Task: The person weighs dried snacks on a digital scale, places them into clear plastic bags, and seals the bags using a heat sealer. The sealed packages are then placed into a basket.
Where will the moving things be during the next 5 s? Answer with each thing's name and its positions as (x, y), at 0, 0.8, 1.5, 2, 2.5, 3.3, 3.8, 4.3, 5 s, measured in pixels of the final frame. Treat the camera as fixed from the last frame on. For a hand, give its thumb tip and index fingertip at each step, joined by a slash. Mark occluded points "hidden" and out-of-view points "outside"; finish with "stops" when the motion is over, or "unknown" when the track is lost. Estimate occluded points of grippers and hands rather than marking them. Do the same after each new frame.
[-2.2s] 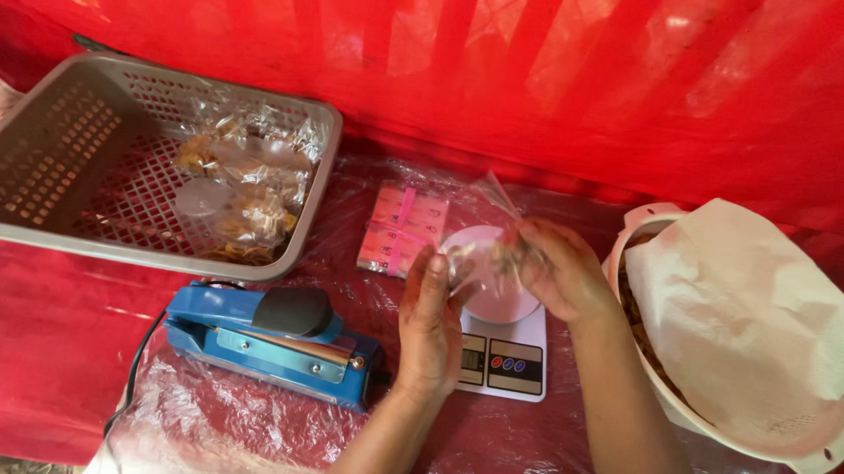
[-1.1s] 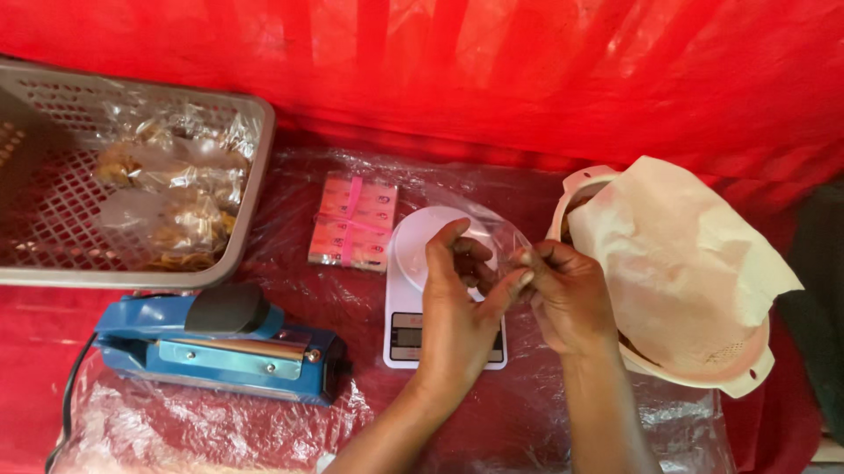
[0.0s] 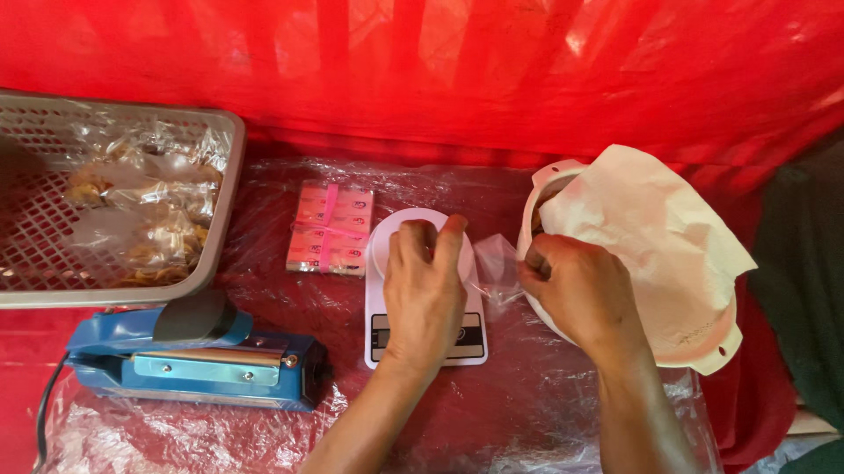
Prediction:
clear plastic bag: (485, 267) (488, 245) (519, 283) (491, 263) (493, 267) (492, 268) (489, 271) (493, 279) (514, 272)
round dried banana chip: hidden hidden hidden hidden hidden hidden (576, 221) (509, 281) (491, 297)
left hand: (445, 268)/(458, 216) (523, 315)/(488, 227) (521, 308)/(501, 257) (503, 298)/(475, 247) (503, 308)/(475, 253) (503, 303)/(483, 259) (498, 305)/(473, 265) (509, 322)/(489, 266) (456, 274)/(475, 274)
right hand: (519, 269)/(531, 266) (531, 255)/(542, 251) (575, 252)/(563, 250) (588, 261)/(579, 253) (571, 255)/(566, 220) (551, 230)/(546, 223) (594, 225)/(592, 224) (541, 289)/(529, 281) (537, 242)/(522, 210)

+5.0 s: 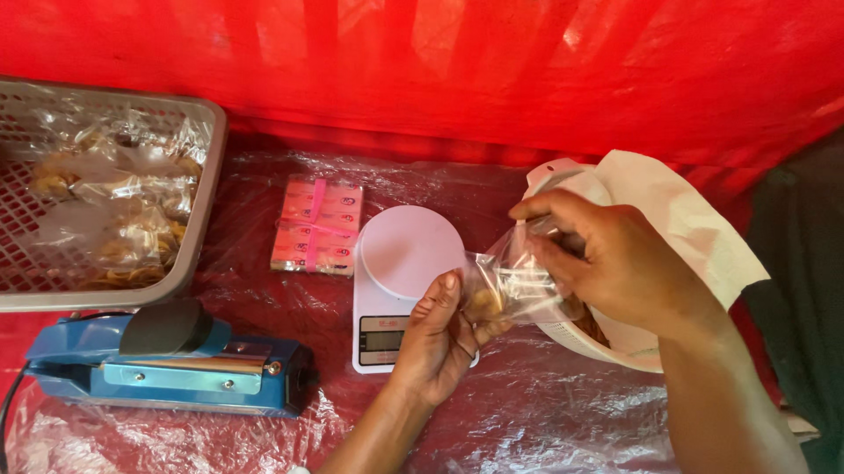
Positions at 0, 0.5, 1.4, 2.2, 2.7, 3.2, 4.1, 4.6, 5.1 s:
clear plastic bag: (509, 279) (488, 262) (497, 257) (505, 272) (507, 266) (497, 270) (496, 251) (473, 256) (419, 243)
round dried banana chip: (484, 303) (470, 292) (475, 286) (486, 297) (495, 297) (461, 281) (455, 253) stops
few dried banana chips: hidden hidden (574, 257) (507, 288) (508, 288) (484, 282) (477, 260) (477, 269) (476, 279)
left hand: (450, 279)/(469, 279) (441, 270)/(458, 273) (444, 266)/(467, 267) (459, 272)/(483, 274) (458, 273)/(496, 281) (479, 288)/(494, 283) (468, 273)/(484, 254) (464, 271)/(490, 269) (419, 319)/(448, 315)
right hand: (535, 250)/(520, 216) (531, 259)/(530, 240) (577, 239)/(570, 229) (554, 263)/(530, 234) (534, 226)/(513, 183) (530, 250)/(499, 212) (533, 280)/(538, 270) (551, 286)/(537, 271) (508, 226)/(495, 210)

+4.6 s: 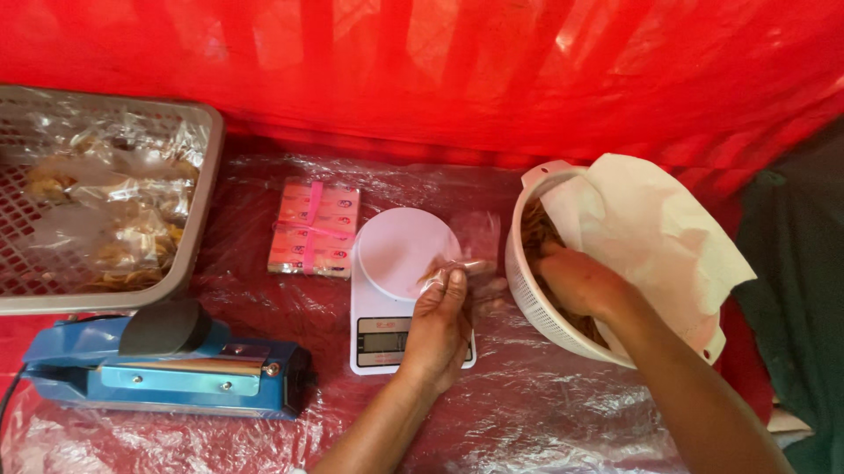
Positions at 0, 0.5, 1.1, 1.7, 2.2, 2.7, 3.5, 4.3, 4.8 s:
clear plastic bag: (464, 257) (410, 246) (394, 246) (413, 268) (436, 265) (419, 258) (433, 258) (399, 272) (413, 267)
round dried banana chip: (444, 254) (442, 255) (442, 255) hidden hidden hidden hidden hidden (473, 275)
left hand: (456, 271)/(481, 269) (413, 321)/(441, 316) (387, 294)/(390, 281) (412, 279)/(412, 274) (417, 280)/(379, 248) (430, 278)/(391, 259) (420, 267)/(412, 256) (377, 283)/(394, 256) (387, 277)/(395, 246)
right hand: (543, 284)/(529, 269) (498, 226)/(485, 210) (390, 212)/(411, 207) (467, 303)/(473, 258) (469, 259)/(462, 251) (443, 288)/(469, 284) (439, 277)/(459, 276) (444, 260)/(444, 244) (467, 285)/(470, 262)

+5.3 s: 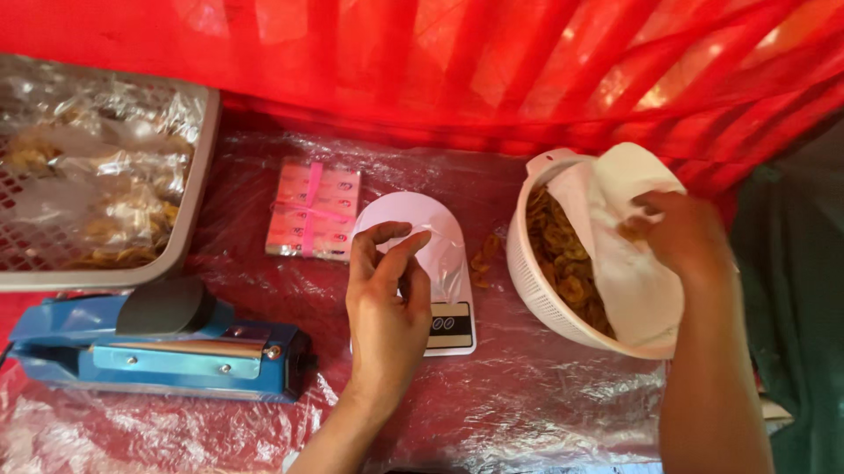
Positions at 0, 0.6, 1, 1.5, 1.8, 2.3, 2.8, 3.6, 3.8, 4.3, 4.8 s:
clear plastic bag: (439, 259) (440, 267) (447, 275) (454, 273) (457, 279) (458, 282) (464, 284) (475, 283) stops
few dried banana chips: (484, 261) (515, 266) (536, 270) (562, 274) (581, 267) (613, 255) (647, 243) stops
left hand: (412, 267)/(426, 235) (416, 268)/(428, 239) (419, 269)/(434, 240) (426, 268)/(440, 243) (430, 274)/(446, 249) (430, 276)/(448, 250) (441, 278)/(455, 248) (450, 285)/(469, 243) (449, 288)/(467, 246) (455, 291)/(470, 244) (457, 290)/(471, 246)
right hand: (629, 217)/(636, 198) (481, 276)/(480, 242) (494, 288)/(492, 280) (573, 297)/(575, 273) (668, 221)/(668, 212) (559, 258)/(561, 240) (546, 274)/(537, 262) (478, 287)/(471, 265) (487, 283)/(472, 265) (544, 272)/(536, 254) (542, 280)/(535, 266)

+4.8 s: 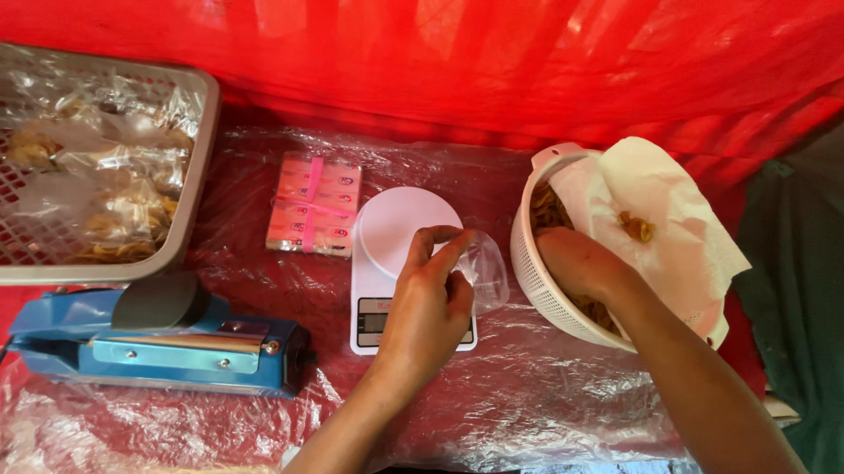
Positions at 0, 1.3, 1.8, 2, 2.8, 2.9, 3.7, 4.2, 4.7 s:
clear plastic bag: (479, 271) (489, 273) (480, 252) (487, 263) (497, 257) (505, 254) (510, 265) (499, 252) (501, 248)
pinch of dried banana chips: hidden (508, 258) (479, 279) (484, 278) (462, 256) (464, 255) (477, 262) hidden hidden
pinch of dried banana chips: hidden hidden hidden hidden hidden hidden (547, 252) (478, 280) hidden
left hand: (456, 281)/(471, 237) (476, 269)/(490, 230) (433, 239)/(395, 204) (442, 257)/(467, 254) (450, 257)/(466, 251) (450, 252)/(467, 249) (460, 256)/(487, 251) (428, 247)/(471, 244) (433, 243)/(467, 238)
right hand: (540, 273)/(533, 259) (499, 271)/(500, 249) (505, 263)/(498, 248) (507, 251)/(506, 235) (550, 204)/(539, 193) (551, 204)/(544, 195) (560, 249)/(545, 234) (545, 213)/(538, 208) (604, 177)/(599, 166)

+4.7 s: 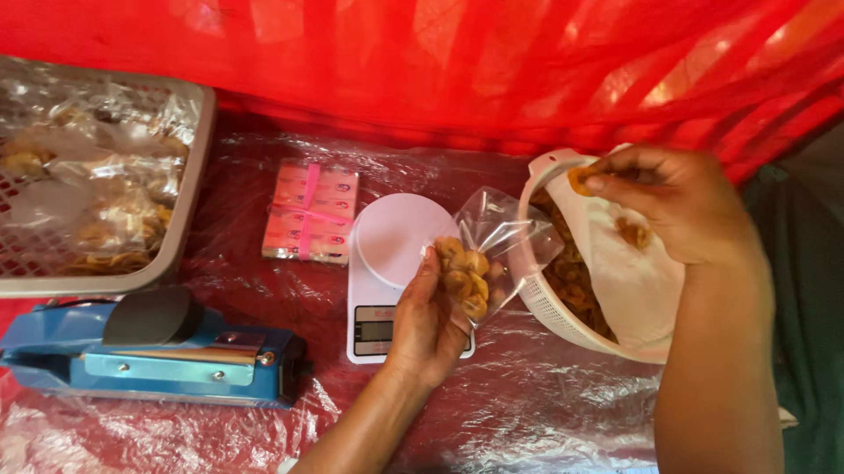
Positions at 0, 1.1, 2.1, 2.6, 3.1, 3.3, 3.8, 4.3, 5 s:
clear plastic bag: (491, 257) (491, 264) (493, 263) (482, 275) (467, 266) (468, 263) (479, 274) (525, 384) (525, 384)
handful of dried banana chips: hidden hidden (608, 197) (508, 259) (451, 269) (463, 284) (463, 286) (529, 376) (529, 376)
left hand: (422, 251)/(456, 247) (432, 256)/(471, 256) (427, 246)/(464, 257) (428, 253)/(476, 244) (399, 266)/(434, 233) (385, 268)/(451, 242) (407, 261)/(441, 247) (459, 298)/(460, 270) (535, 371)/(569, 351)
right hand: (593, 186)/(588, 174) (522, 227)/(517, 216) (627, 208)/(610, 191) (521, 275)/(509, 248) (513, 253)/(504, 240) (503, 257)/(497, 235) (537, 299)/(536, 276) (479, 209)/(486, 200) (596, 406)/(596, 343)

